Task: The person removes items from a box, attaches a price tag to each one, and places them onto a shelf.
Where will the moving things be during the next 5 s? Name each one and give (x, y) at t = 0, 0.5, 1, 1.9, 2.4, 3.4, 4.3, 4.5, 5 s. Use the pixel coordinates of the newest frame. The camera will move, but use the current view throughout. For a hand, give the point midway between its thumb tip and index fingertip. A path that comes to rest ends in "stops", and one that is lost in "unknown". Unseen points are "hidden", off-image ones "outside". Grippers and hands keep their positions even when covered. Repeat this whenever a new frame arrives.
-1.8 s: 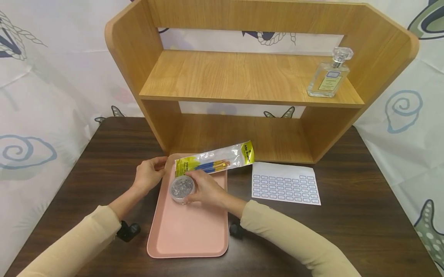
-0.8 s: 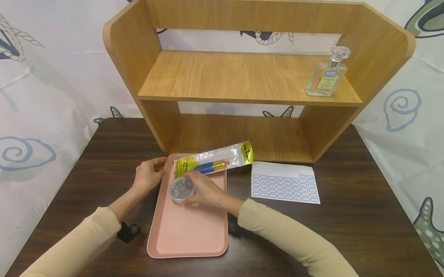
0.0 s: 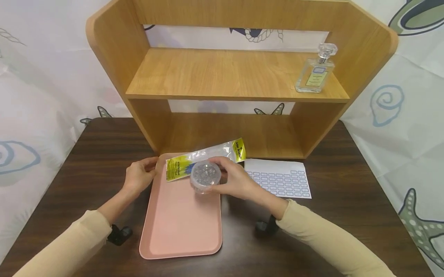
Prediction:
small round clear container of metal pins: (205, 176) (247, 185) (262, 196) (266, 205) stops
right hand: (203, 176) (244, 183) (259, 195) (262, 202) (263, 203) (278, 178) (299, 170) stops

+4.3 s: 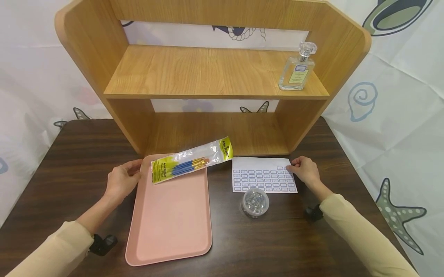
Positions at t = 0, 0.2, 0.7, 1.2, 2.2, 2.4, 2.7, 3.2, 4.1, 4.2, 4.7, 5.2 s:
white sheet of blue-bordered price labels: (264, 175) (264, 175) (264, 175) (265, 174) (266, 173) (267, 173) (267, 172) (268, 173) (266, 168) (264, 167) (257, 166) (253, 169)
small blue-bordered price sticker: hidden hidden hidden hidden hidden hidden hidden hidden (283, 161) (281, 160) (275, 159) (271, 158)
left hand: (136, 168) (135, 168) (136, 167) (135, 163) (225, 165) (227, 164) (227, 165) (230, 165) (227, 161) (224, 160) (225, 145) (258, 152)
right hand: (284, 166) (284, 166) (285, 164) (286, 161) (288, 162) (288, 162) (288, 162) (290, 162) (288, 158) (286, 157) (281, 156) (276, 154)

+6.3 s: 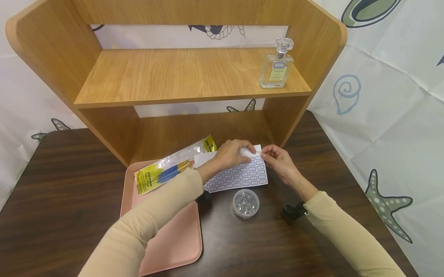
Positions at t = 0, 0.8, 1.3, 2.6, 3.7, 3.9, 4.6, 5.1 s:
white sheet of blue-bordered price labels: (233, 172) (232, 172) (234, 175) (236, 176) (247, 173) stops
small blue-bordered price sticker: hidden (252, 159) (252, 160) (253, 160) (236, 174) (238, 174) (243, 177) (243, 180)
left hand: (247, 156) (246, 159) (246, 160) (246, 159) (230, 172) (231, 173) (235, 176) (233, 180)
right hand: (255, 153) (254, 155) (254, 155) (259, 157) (274, 159) (267, 159) (241, 174) (241, 178)

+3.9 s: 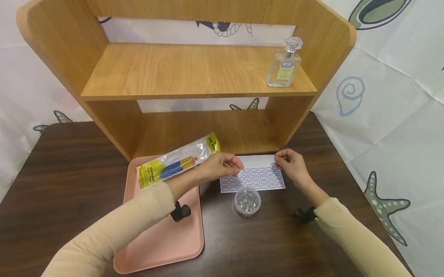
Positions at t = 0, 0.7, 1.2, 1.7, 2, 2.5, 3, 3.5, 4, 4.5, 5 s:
small blue-bordered price sticker: (241, 172) (246, 175) (246, 178) (247, 189) (248, 205) (249, 213) (247, 214) hidden hidden hidden hidden
left hand: (234, 171) (238, 174) (236, 178) (237, 190) (239, 205) (239, 214) (238, 215) (238, 215) (237, 215) (236, 214) (235, 212)
right hand: (269, 158) (244, 172) (244, 176) (246, 188) (249, 203) (248, 213) (247, 215) (247, 214) (246, 202) (244, 198) (244, 198)

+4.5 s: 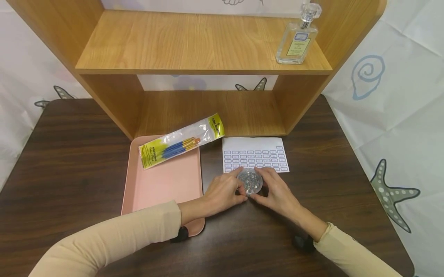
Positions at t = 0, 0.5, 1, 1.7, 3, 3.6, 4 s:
left hand: (238, 198) (237, 196) (235, 195) (239, 185) (241, 182) stops
right hand: (247, 182) (247, 183) (246, 183) (247, 183) (308, 105) (307, 94) (306, 94)

